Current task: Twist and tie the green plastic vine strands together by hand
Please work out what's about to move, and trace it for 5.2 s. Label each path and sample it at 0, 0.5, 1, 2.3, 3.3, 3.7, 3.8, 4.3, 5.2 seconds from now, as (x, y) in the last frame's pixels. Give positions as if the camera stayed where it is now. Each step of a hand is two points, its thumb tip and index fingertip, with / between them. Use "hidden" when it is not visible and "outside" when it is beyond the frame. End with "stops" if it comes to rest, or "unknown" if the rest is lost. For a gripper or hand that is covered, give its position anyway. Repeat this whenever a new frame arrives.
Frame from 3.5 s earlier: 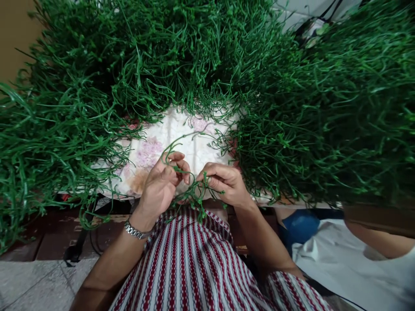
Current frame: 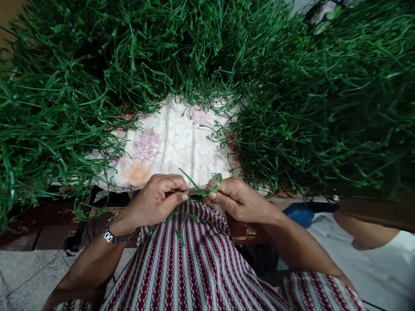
green vine strand: (197, 192) (193, 175) (193, 191) (179, 181) (171, 173) (166, 179) (165, 181) (167, 187) (176, 179)
small bunch of green vine tips: hidden hidden hidden hidden (195, 182) (184, 195) (187, 199) (194, 208) (195, 190)
left hand: (180, 191)/(179, 201) (190, 179)/(187, 184) (189, 196)/(183, 205) (190, 175)/(194, 177) (185, 170)/(185, 172) (178, 166)/(174, 173) (179, 169)/(175, 176) (183, 181)/(184, 186) (185, 182)/(186, 185)
right hand: (213, 194)/(216, 204) (189, 190)/(193, 185) (190, 207)/(201, 210) (185, 188)/(182, 186) (185, 188)/(182, 191) (181, 202)/(182, 214) (184, 206)/(186, 218) (194, 217)/(197, 231) (191, 193)/(192, 192)

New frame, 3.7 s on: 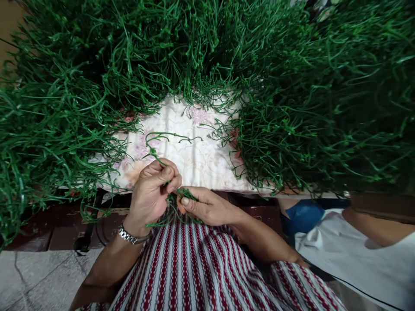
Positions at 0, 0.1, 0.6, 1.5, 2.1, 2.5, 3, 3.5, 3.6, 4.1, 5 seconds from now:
green vine strand: (166, 180) (165, 181) (167, 187) (177, 179) (190, 190) (187, 204) (166, 175) (158, 180) (165, 178) (163, 173) (186, 167)
small bunch of green vine tips: (185, 195) (188, 199) (195, 208) (197, 189) (201, 197) (204, 212) (215, 194) (198, 170) (196, 174) (194, 177) (208, 169)
left hand: (177, 166)/(174, 173) (178, 169)/(174, 176) (182, 181)/(183, 186) (186, 182)/(187, 185) (183, 191)/(181, 204) (193, 211)/(185, 222) (180, 187)/(178, 194) (143, 146)/(148, 158) (138, 150)/(144, 161) (150, 156)/(159, 163) (182, 169)/(187, 169)
right hand: (182, 202)/(184, 214) (185, 205)/(189, 218) (195, 217)/(199, 231) (192, 192)/(194, 191) (194, 198)/(196, 200) (196, 224)/(209, 224) (209, 199)/(215, 203) (186, 171)/(180, 172) (188, 172)/(178, 171) (176, 184)/(180, 173) (188, 182)/(188, 151)

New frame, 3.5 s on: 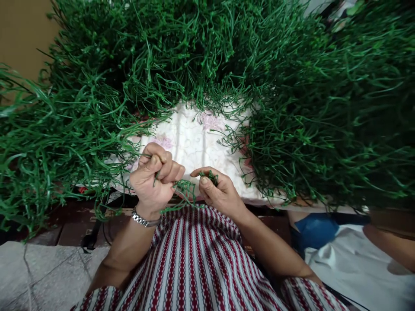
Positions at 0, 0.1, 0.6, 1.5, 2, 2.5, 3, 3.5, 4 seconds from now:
green vine strand: (174, 185) (178, 184) (177, 179) (196, 173) (198, 174) (198, 176) (198, 183) (190, 181) (192, 176)
small bunch of green vine tips: (209, 177) (207, 180) (205, 183) (218, 177) (222, 180) (215, 182) (210, 187) (224, 179) (208, 171)
left hand: (162, 153)/(165, 163) (159, 157)/(163, 167) (171, 163)/(176, 170) (193, 175)/(197, 175) (190, 177)/(194, 177) (195, 178)/(194, 178) (193, 184)/(198, 191) (187, 182)/(192, 187) (192, 173)/(197, 175)
right hand: (198, 178)/(190, 178) (200, 178)/(188, 176) (188, 190)/(191, 179) (199, 188)/(199, 158) (206, 179)/(202, 170) (200, 180)/(200, 176) (205, 187)/(202, 184) (224, 180)/(220, 180) (197, 175)/(191, 171)

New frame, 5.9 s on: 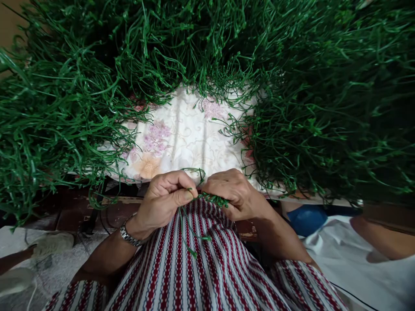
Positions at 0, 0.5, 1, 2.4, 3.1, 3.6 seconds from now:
green vine strand: (195, 195) (192, 182) (192, 175) (193, 160) (192, 152) (198, 155)
small bunch of green vine tips: (215, 200) (220, 182) (226, 170) (198, 168) (397, 180) hidden
left hand: (198, 194)/(194, 195) (193, 180)/(194, 179) (189, 170)/(188, 170) (194, 148)/(194, 151) (186, 136)/(181, 134) (193, 151)/(188, 148)
right hand: (215, 199)/(210, 205) (213, 181)/(204, 186) (213, 169)/(207, 171) (198, 170)/(196, 169) (343, 156)/(331, 158) unknown

